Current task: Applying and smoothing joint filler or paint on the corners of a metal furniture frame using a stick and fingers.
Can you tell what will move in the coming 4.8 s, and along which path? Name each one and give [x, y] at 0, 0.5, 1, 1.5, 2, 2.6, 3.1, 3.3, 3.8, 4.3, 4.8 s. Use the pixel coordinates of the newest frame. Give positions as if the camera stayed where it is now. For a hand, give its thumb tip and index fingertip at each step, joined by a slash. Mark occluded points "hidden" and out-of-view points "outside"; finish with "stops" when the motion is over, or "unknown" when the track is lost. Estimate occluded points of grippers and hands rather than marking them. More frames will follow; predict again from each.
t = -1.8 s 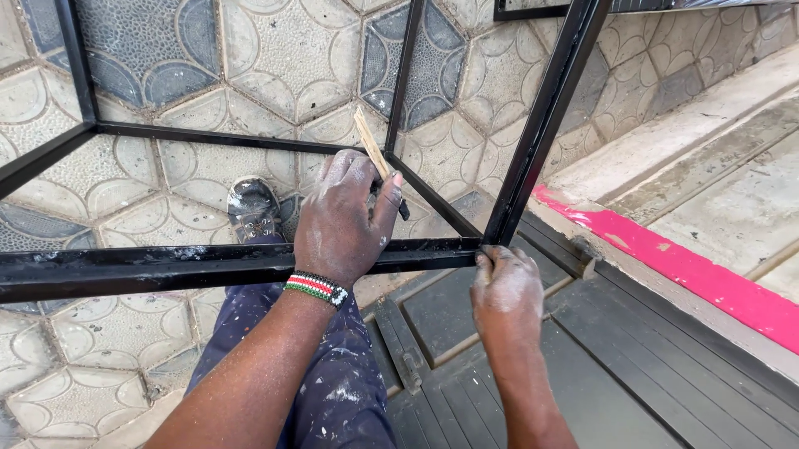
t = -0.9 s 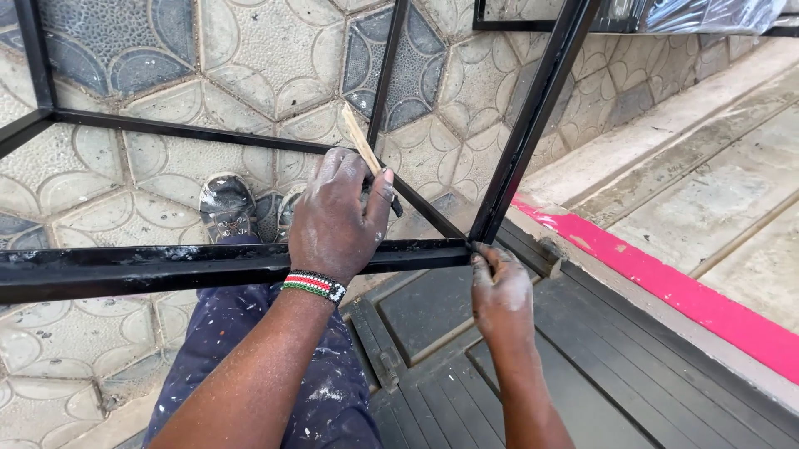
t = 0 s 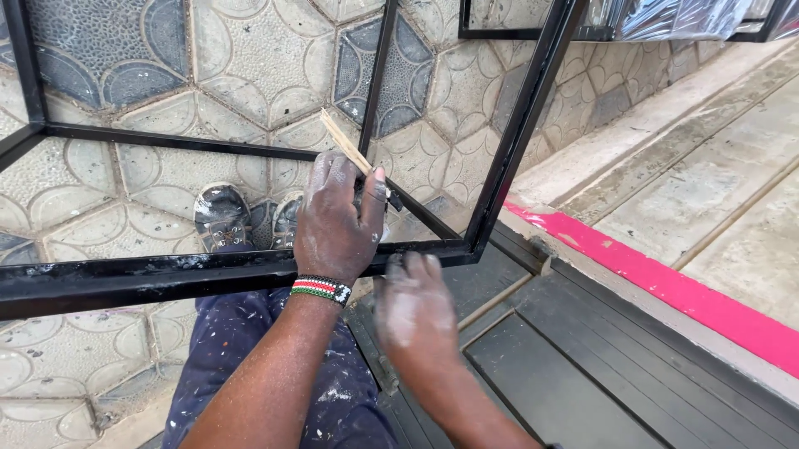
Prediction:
wooden stick: [356, 153] [359, 156] [356, 155] [352, 153] [352, 149] [374, 149] [363, 151] [372, 147] [296, 156] [288, 164] [289, 159]
small plastic cup of filler: hidden [378, 221] [382, 218] [381, 213] [385, 213] [393, 230] [359, 205] [345, 201] [354, 207] [345, 210] [346, 211]
left hand: [379, 173]/[358, 173] [382, 169]/[363, 185] [378, 165]/[361, 171] [376, 167]/[361, 170] [372, 161]/[365, 166] [395, 180]/[395, 190] [345, 156]/[368, 157] [326, 145]/[356, 166] [296, 152]/[367, 164] [312, 141]/[367, 159] [316, 147]/[349, 170]
right hand: [381, 284]/[394, 263] [452, 264]/[454, 258] [397, 282]/[405, 266] [415, 269]/[417, 262] [417, 234]/[418, 227] [397, 216]/[409, 211] [386, 215]/[399, 206] [397, 217]/[409, 212] [352, 230]/[364, 223] [377, 212]/[391, 206] [367, 226]/[369, 231]

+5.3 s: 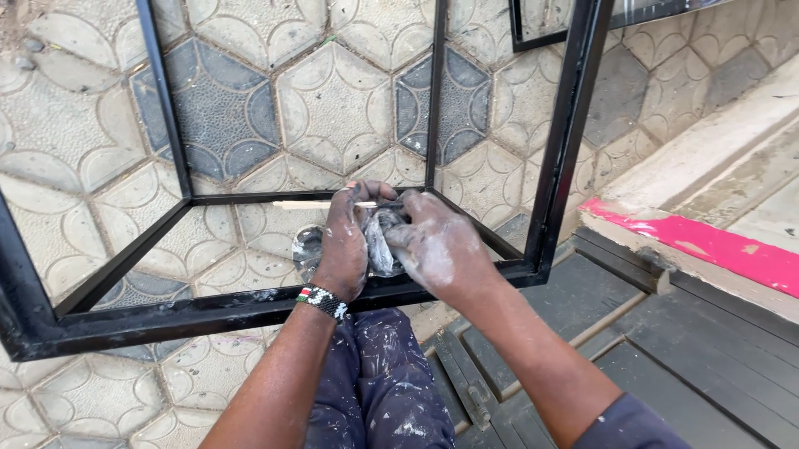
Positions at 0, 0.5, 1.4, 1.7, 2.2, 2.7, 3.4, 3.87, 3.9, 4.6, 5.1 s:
wooden stick: [331, 205] [325, 205] [409, 230] [428, 243] [421, 240] [430, 242] [440, 244] [448, 247] [448, 247] [440, 252] [437, 250]
small plastic cup of filler: [386, 241] [390, 247] [476, 264] [488, 268] [484, 254] [485, 245] [488, 250] stops
left hand: [358, 182]/[392, 191] [357, 186]/[382, 194] [447, 210]/[472, 231] [471, 224]/[487, 240] [459, 213]/[477, 224] [460, 210]/[470, 208] [469, 214]/[470, 211] [473, 216]/[471, 215] stops
right hand: [401, 246]/[398, 246] [403, 253]/[400, 241] [542, 270]/[537, 254] [576, 245]/[582, 234] [565, 259]/[567, 249] [551, 207]/[564, 201] [546, 214]/[547, 186] [539, 234]/[550, 226] [538, 227]/[552, 220] [540, 215]/[547, 200] [531, 253]/[541, 238]

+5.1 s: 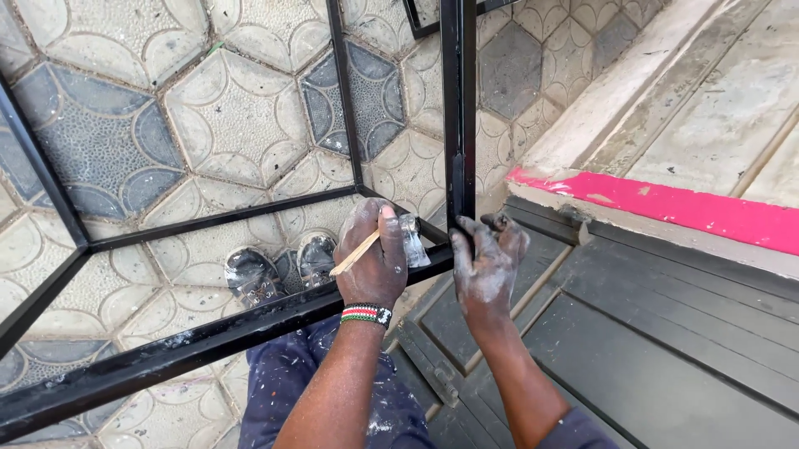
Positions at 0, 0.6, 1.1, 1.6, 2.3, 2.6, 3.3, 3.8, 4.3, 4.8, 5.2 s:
wooden stick: [358, 251] [358, 253] [357, 252] [350, 247] [358, 253] [362, 255] [359, 253] [338, 243] [326, 223] [313, 228] [317, 230]
small plastic cup of filler: [412, 242] [414, 239] [418, 242] [416, 236] [417, 242] [418, 242] [418, 242] [412, 247] [402, 253] [379, 246] [381, 249]
left hand: [387, 213]/[388, 212] [383, 217]/[390, 215] [389, 216]/[395, 213] [383, 211]/[391, 210] [392, 215]/[388, 209] [397, 215]/[395, 212] [391, 216]/[393, 214] [375, 212]/[396, 218] [366, 203]/[401, 221] [338, 196]/[374, 203] [354, 204]/[393, 210]
right hand: [453, 234]/[459, 218] [458, 225]/[457, 201] [475, 261]/[475, 249] [471, 193]/[475, 189] [449, 207]/[452, 182] [447, 216]/[454, 183] [451, 193]/[450, 185] [470, 254]/[469, 240] [435, 266]/[435, 253] [411, 272]/[412, 261] [393, 270]/[397, 270]

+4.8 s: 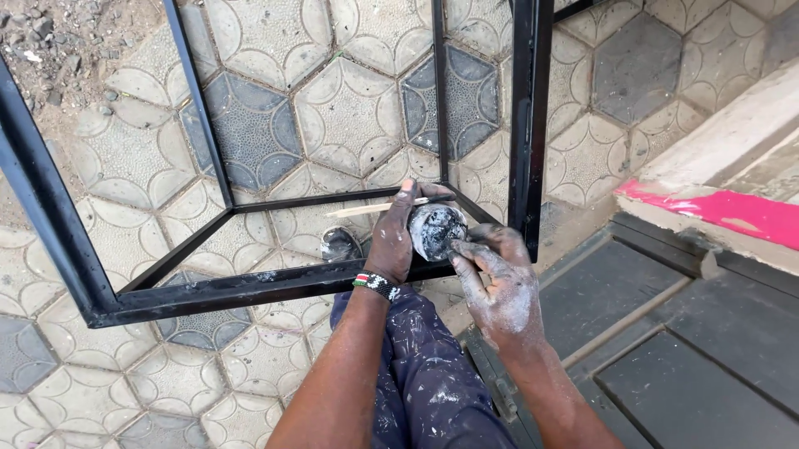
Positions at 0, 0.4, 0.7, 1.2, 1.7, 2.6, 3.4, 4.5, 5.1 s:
wooden stick: [381, 207] [380, 206] [382, 201] [391, 209] [385, 214] [376, 210] [404, 211] [452, 235] [458, 226]
small plastic cup of filler: [438, 232] [435, 231] [435, 227] [445, 231] [446, 220] [449, 202] [467, 203] [488, 212] [493, 203]
left hand: [405, 180]/[439, 192] [414, 187]/[452, 197] [407, 186]/[446, 195] [425, 190]/[457, 201] [423, 204]/[439, 181] [410, 173]/[445, 170] [434, 171]/[465, 172] [469, 190]/[474, 177] [475, 185]/[477, 172]
right hand: [456, 254]/[458, 244] [445, 254]/[452, 257] [446, 262]/[454, 265] [448, 252]/[458, 251] [456, 223]/[462, 211] [511, 198]/[505, 192] [532, 141]/[528, 129] [519, 188]/[519, 172] [514, 138]/[529, 135]

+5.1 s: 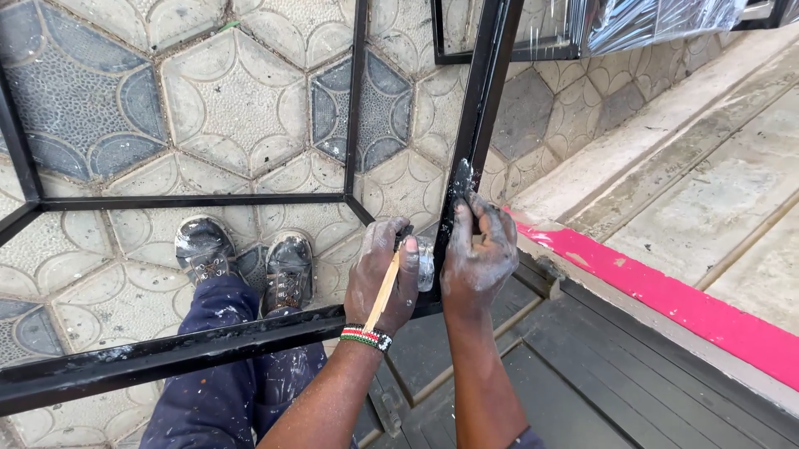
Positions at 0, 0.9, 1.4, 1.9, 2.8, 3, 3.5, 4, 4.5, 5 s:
right hand: [451, 204]/[465, 201] [465, 183]/[465, 179] [448, 259]/[454, 246] [456, 194]/[466, 190] [440, 272]/[448, 265] [457, 238]/[467, 229] [456, 199]/[471, 202] [469, 191]/[483, 195] [465, 243]/[472, 236] [467, 193]/[471, 189]

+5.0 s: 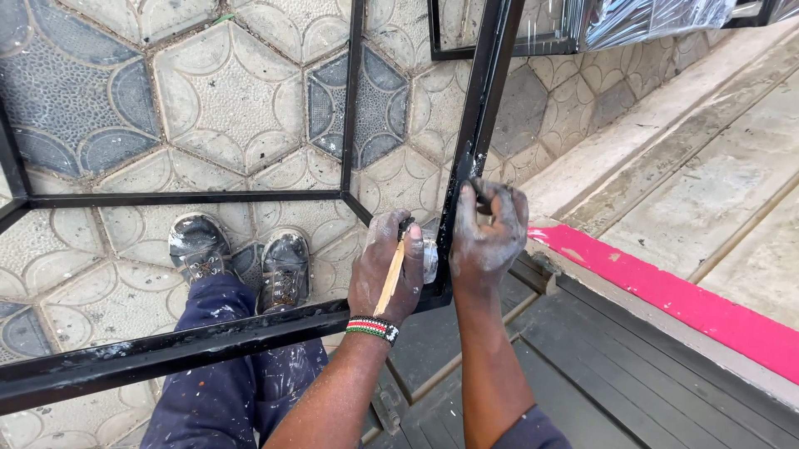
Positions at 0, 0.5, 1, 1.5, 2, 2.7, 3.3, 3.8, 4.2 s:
wooden stick: [392, 273] [396, 274] [399, 269] [398, 272] [399, 273] [381, 269] [339, 233] [332, 232] [318, 229]
small plastic cup of filler: [428, 257] [431, 258] [432, 258] [431, 259] [432, 261] [422, 259] [411, 274] [395, 269] [384, 261]
left hand: [412, 234]/[408, 221] [419, 234]/[411, 219] [417, 234]/[411, 219] [419, 233]/[413, 217] [420, 233]/[412, 217] [405, 230]/[405, 214] [392, 223]/[419, 237] [385, 223]/[415, 229] [365, 214]/[401, 218]
right hand: [470, 188]/[473, 183] [481, 171]/[493, 164] [471, 165]/[495, 164] [484, 139]/[507, 129] [484, 116]/[512, 98] [448, 271]/[481, 247] [454, 296]/[461, 291] [447, 298]/[437, 328] [407, 292]/[412, 272]

